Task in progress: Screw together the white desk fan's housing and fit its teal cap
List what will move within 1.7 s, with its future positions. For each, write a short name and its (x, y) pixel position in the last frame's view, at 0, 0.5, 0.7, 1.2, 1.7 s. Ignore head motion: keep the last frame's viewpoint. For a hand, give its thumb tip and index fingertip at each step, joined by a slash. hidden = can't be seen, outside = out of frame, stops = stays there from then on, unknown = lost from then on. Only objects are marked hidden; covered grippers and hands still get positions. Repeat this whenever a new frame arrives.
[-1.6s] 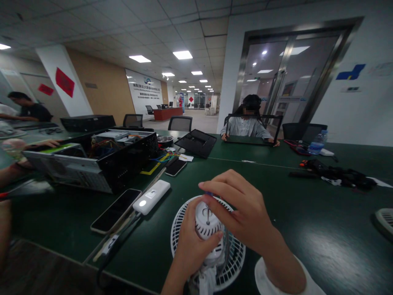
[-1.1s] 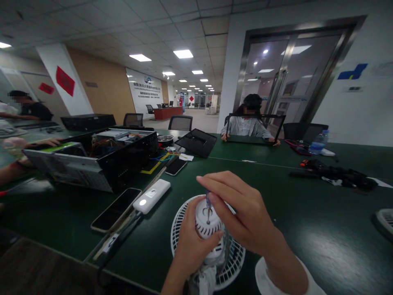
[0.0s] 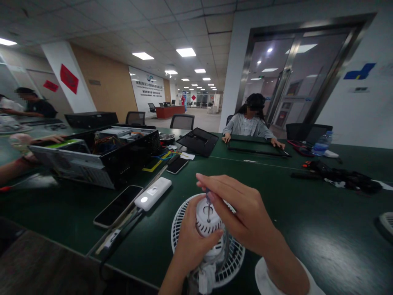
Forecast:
right hand: (210, 195)/(194, 180) (204, 195)/(196, 184) (209, 196)/(193, 179) (204, 199)/(191, 185) (208, 193)/(201, 184)

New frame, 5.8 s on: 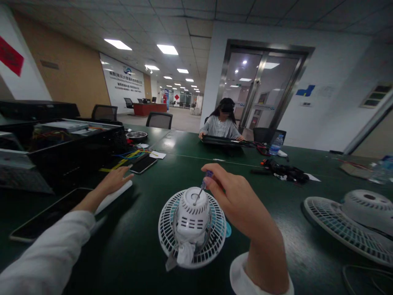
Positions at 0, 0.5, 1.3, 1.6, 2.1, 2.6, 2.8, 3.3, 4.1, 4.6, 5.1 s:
purple-handled screwdriver: (204, 184) (206, 181) (203, 183) (200, 182) (196, 182) (200, 185) (199, 183) (195, 184) stops
right hand: (206, 179)/(200, 173) (207, 176)/(202, 171) (204, 177)/(199, 168) (199, 173)/(195, 166) (195, 173)/(189, 162) (195, 176)/(190, 168) (199, 175)/(192, 163) (195, 179)/(184, 166) (192, 177)/(185, 167) (192, 173)/(188, 165) (195, 175)/(186, 161)

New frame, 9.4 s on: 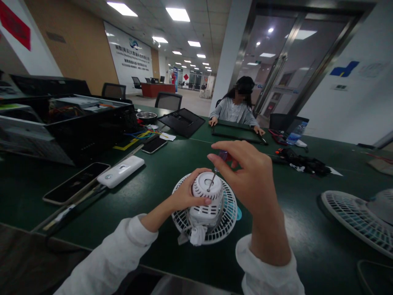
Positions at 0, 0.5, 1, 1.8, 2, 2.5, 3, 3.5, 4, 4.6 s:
right hand: (213, 156)/(210, 146) (213, 157)/(209, 145) (218, 155)/(207, 142) (214, 159)/(205, 142) (212, 156)/(210, 148) (215, 157)/(209, 147) (214, 158)/(208, 140) (213, 161)/(210, 150) (213, 164)/(217, 161) (215, 155)/(216, 148)

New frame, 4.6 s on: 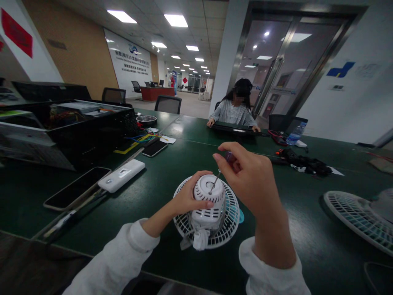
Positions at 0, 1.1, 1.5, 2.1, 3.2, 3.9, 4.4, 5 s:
purple-handled screwdriver: (223, 166) (240, 158) (262, 158) (245, 190) hidden hidden hidden (241, 191)
teal fan cap: (241, 216) (241, 216) (241, 216) (241, 216) (191, 176) (192, 178) stops
small white desk fan: (207, 211) (206, 212) (207, 211) (207, 210) (191, 203) stops
left hand: (214, 207)/(212, 174) (215, 207)/(212, 174) (214, 206)/(212, 175) (214, 205)/(211, 175) (197, 194)/(195, 168) (199, 196)/(196, 169) (199, 195)/(197, 169) (201, 198)/(199, 171)
right hand: (216, 158)/(217, 151) (237, 153)/(241, 149) (258, 157)/(264, 161) (244, 192)/(246, 188) (201, 172)/(195, 173) (193, 171)/(192, 172) (195, 168)/(192, 166) (195, 165)/(196, 164)

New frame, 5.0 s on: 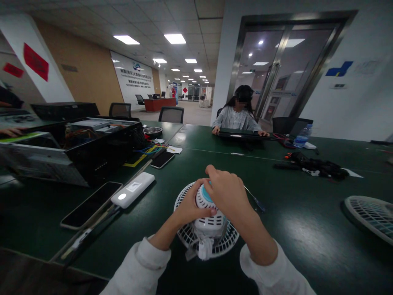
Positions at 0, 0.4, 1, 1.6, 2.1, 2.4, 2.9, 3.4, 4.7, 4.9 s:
right hand: (208, 177)/(208, 176) (210, 183)/(208, 177) (218, 190)/(206, 189) (208, 186)/(210, 184) (215, 182)/(208, 179) (216, 190)/(206, 188) (211, 181)/(209, 177) (216, 189)/(207, 186) (211, 184)/(208, 178) (212, 179)/(211, 178)

